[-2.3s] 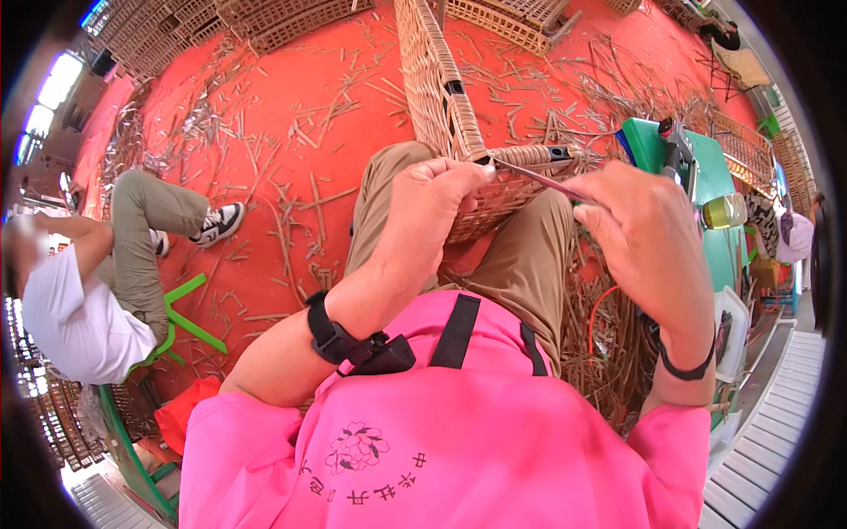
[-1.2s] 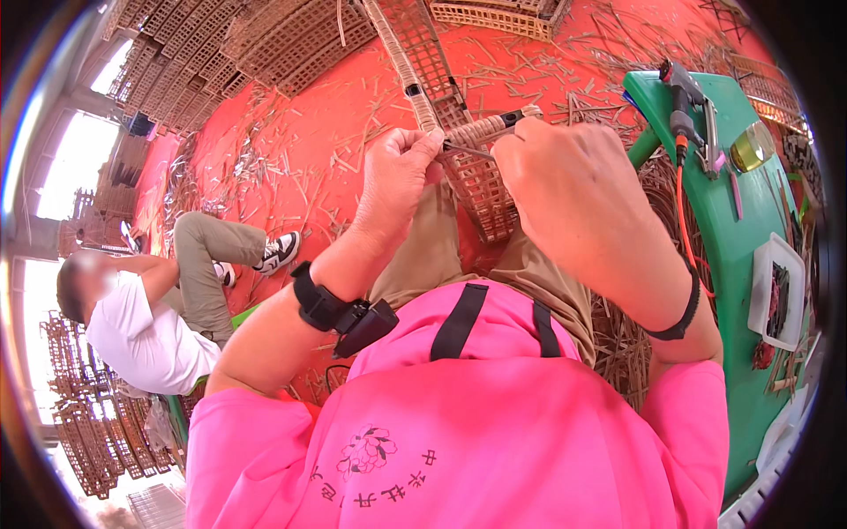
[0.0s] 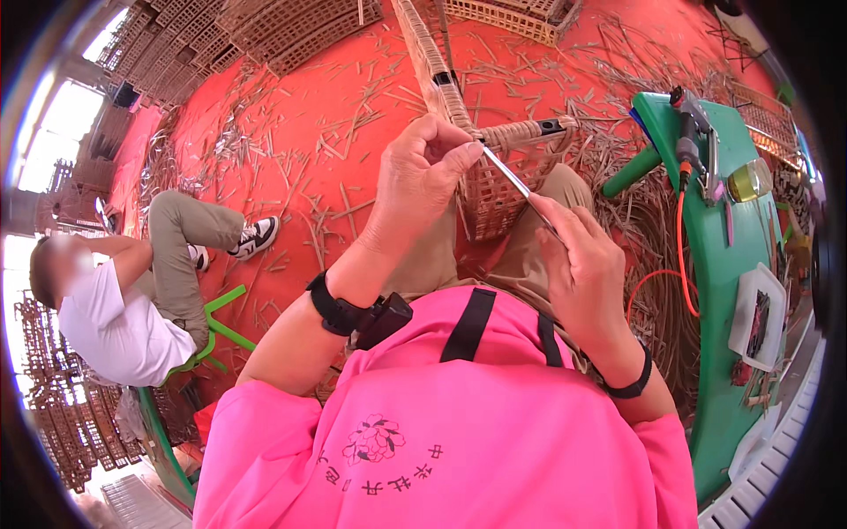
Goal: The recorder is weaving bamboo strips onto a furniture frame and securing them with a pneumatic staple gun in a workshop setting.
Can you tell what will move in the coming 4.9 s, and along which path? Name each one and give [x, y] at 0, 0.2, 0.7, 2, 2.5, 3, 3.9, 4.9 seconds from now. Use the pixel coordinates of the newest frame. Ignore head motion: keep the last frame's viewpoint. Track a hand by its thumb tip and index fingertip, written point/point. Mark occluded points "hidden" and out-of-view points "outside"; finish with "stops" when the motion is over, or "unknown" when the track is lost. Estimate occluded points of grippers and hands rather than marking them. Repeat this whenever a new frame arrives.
woven wicker furniture frame: [461, 116] [454, 108] [448, 100] [441, 98] [443, 96] stops
curved metal weaving tool: [516, 183] [513, 183] [520, 180] [515, 164] [526, 172] [549, 168] [522, 155] [549, 155]
left hand: [478, 148]/[468, 145] [481, 145]/[463, 128] [481, 145]/[471, 123] [485, 147]/[470, 123] [486, 143]/[473, 119] [492, 144]/[476, 119] [488, 143]/[466, 121] [492, 139]/[469, 121]
right hand: [549, 232]/[539, 199] [544, 231]/[538, 200] [564, 235]/[553, 201] [559, 220]/[545, 185] [551, 224]/[545, 182] [578, 201]/[565, 170] [565, 200]/[547, 167] [578, 187]/[560, 158]

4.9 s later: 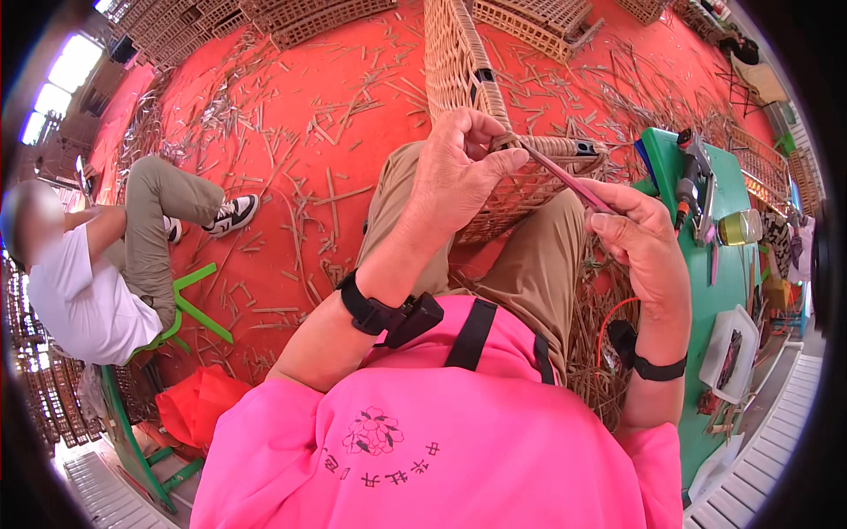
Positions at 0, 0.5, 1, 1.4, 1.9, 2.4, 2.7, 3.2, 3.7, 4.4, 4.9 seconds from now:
woven wicker furniture frame: [476, 98] [474, 95] [475, 91] [474, 102] [472, 99] [469, 101] [466, 99] [458, 96] [454, 96] [451, 92] [463, 98]
curved metal weaving tool: [572, 183] [604, 197] [593, 204] [638, 161] [603, 122] [652, 133] [587, 186] [580, 165] [581, 154] [558, 168] [616, 150]
left hand: [516, 156]/[494, 133] [523, 149]/[499, 139] [502, 127]/[483, 117] [511, 194]/[481, 145] [511, 180]/[482, 160] [522, 177]/[486, 162] [518, 176]/[493, 156] [521, 176]/[486, 159] [521, 178]/[488, 162] [525, 175]/[489, 162] [513, 150]/[493, 159]
right hand: [596, 219]/[581, 187] [631, 247]/[616, 215] [615, 255]/[605, 222] [630, 201]/[628, 177] [588, 154]/[595, 148] [650, 178]/[643, 158] [618, 236]/[620, 197] [605, 204]/[599, 172] [611, 180]/[601, 155] [579, 207]/[579, 176] [597, 199]/[604, 182]

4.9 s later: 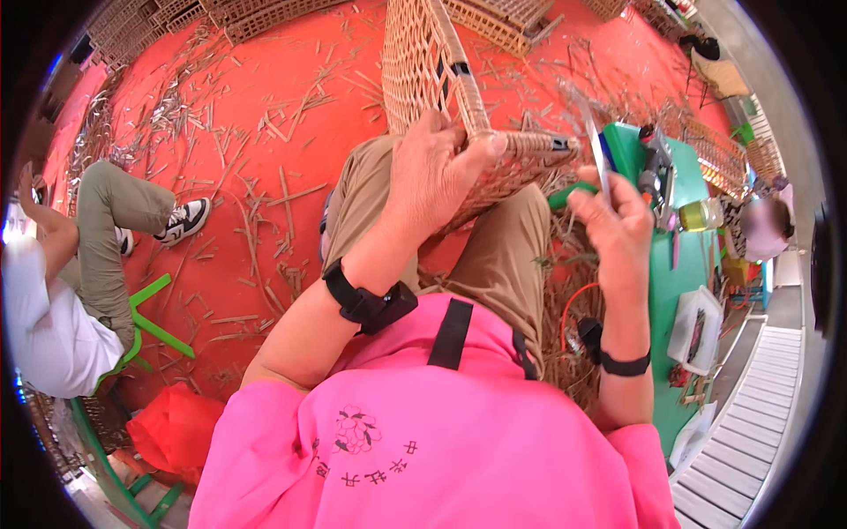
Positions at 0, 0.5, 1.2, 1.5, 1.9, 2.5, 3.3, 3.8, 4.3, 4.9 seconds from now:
woven wicker furniture frame: [443, 93] [455, 114] [457, 154] [462, 152] [464, 149] [461, 144] [468, 146] [459, 137] [455, 130] [451, 141]
curved metal weaving tool: [596, 148] [563, 139] [603, 172] [629, 171] [574, 164] [561, 161] [555, 161] [525, 161] [613, 151] [570, 223]
left hand: [496, 147]/[470, 155] [474, 119]/[458, 148] [474, 235]/[455, 205] [481, 236]/[457, 206] [489, 246]/[466, 215] [481, 241]/[461, 201] [476, 244]/[462, 214] [458, 237]/[464, 195] [470, 210]/[478, 184] [467, 231]/[473, 219]
right hand: [577, 196]/[582, 179] [571, 157]/[554, 171] [592, 206]/[580, 193] [602, 211]/[604, 188] [545, 224]/[553, 187] [534, 218]/[541, 187] [534, 218]/[543, 184] [524, 215]/[535, 191] [592, 213]/[593, 181] [590, 265]/[590, 212]

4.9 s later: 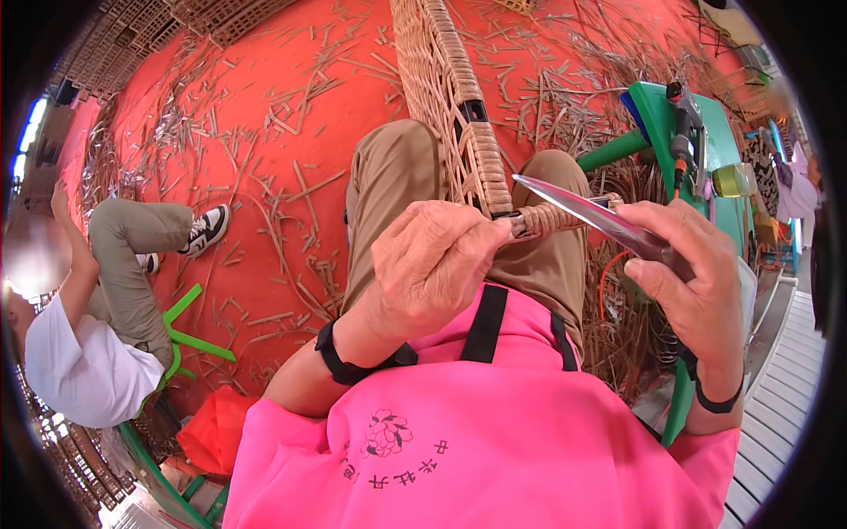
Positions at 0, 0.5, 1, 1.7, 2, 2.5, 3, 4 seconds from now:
curved metal weaving tool: [609, 222] [596, 221] [550, 220] [595, 206] [589, 214] [592, 211] [568, 241] [545, 212]
left hand: [495, 235]/[500, 226] [499, 238]/[506, 229] [500, 234]/[503, 224] [499, 233]/[511, 222] [501, 231]/[508, 221] [502, 234]/[504, 222] [499, 229]/[505, 217] [487, 200]/[485, 181]
right hand: [631, 271]/[630, 210] [665, 238]/[647, 199] [629, 273]/[610, 238] [677, 220]/[661, 205] [650, 250]/[627, 219] [659, 237]/[634, 208] [647, 318]/[628, 262] [607, 283]/[592, 232]

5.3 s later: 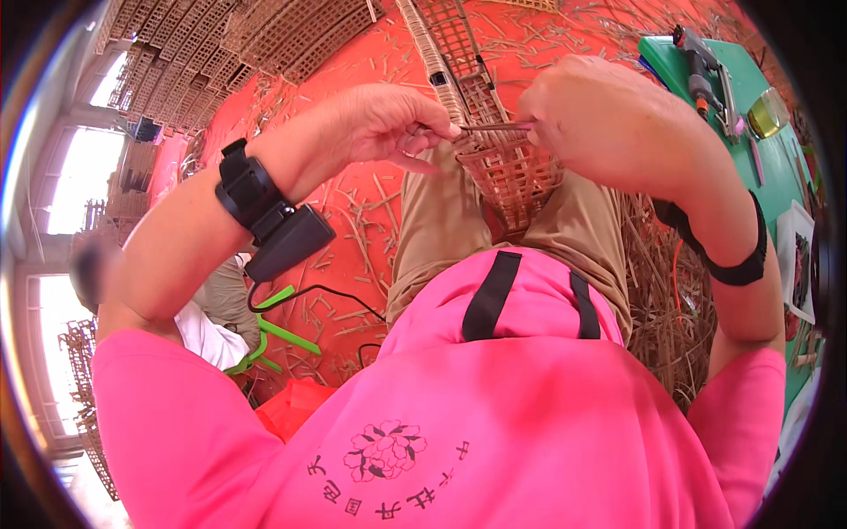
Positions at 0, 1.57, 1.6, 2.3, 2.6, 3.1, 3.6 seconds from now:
woven wicker furniture frame: [474, 106] [463, 100] [461, 98] [464, 103] [461, 107] [458, 104] [466, 71]
curved metal weaving tool: [500, 127] [499, 122] [498, 123] [605, 69] [645, 100] [667, 126] [716, 140]
left hand: [455, 128]/[450, 131] [451, 131]/[450, 136] [452, 131]/[448, 134] [471, 134]/[450, 116] [494, 187]/[442, 121] [496, 175]/[468, 158] [454, 154]/[462, 136]
right hand: [550, 123]/[558, 129] [541, 124]/[550, 123] [539, 125]/[548, 122] [646, 114]/[630, 94] [667, 145]/[659, 126] [675, 163]/[669, 145] [708, 172]/[722, 157]

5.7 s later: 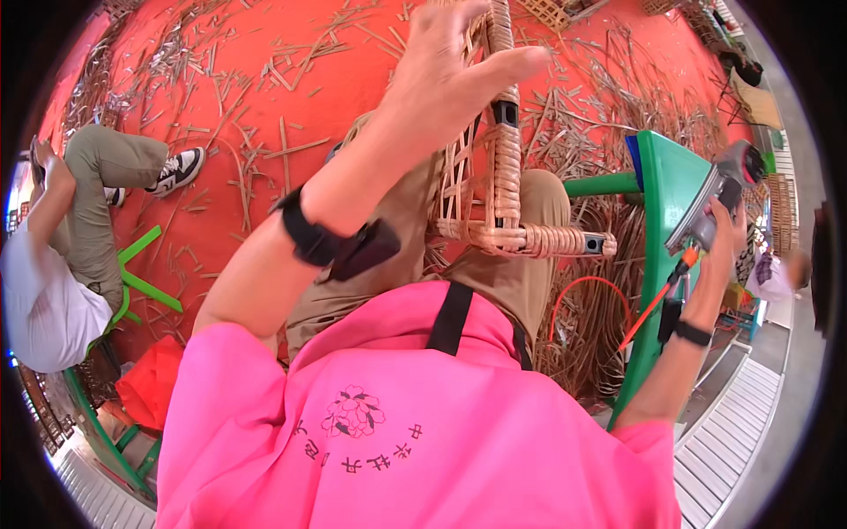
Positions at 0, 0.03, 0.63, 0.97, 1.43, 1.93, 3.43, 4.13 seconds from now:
woven wicker furniture frame: [490, 145] [492, 147] [499, 146] [506, 148] [508, 150] [512, 138] [487, 130] [544, 88]
gray pneumatic staple gun: [717, 198] [727, 204] [654, 334] [641, 318] [623, 321] [573, 359] [719, 269] [689, 185]
left hand: [524, 54]/[498, 30] [540, 47]/[516, 14] [548, 57]/[555, 33] [551, 55]/[562, 38] [554, 55]/[558, 39] [539, 44]/[554, 26] [518, 35]/[542, 31] [507, 45]/[531, 47]
right hand: [715, 204]/[722, 199] [727, 211]/[733, 202] [663, 422]/[680, 350] [674, 399]/[684, 337] [666, 397]/[674, 298] [609, 410]/[634, 370] [737, 306]/[734, 261] [676, 171]/[695, 179]

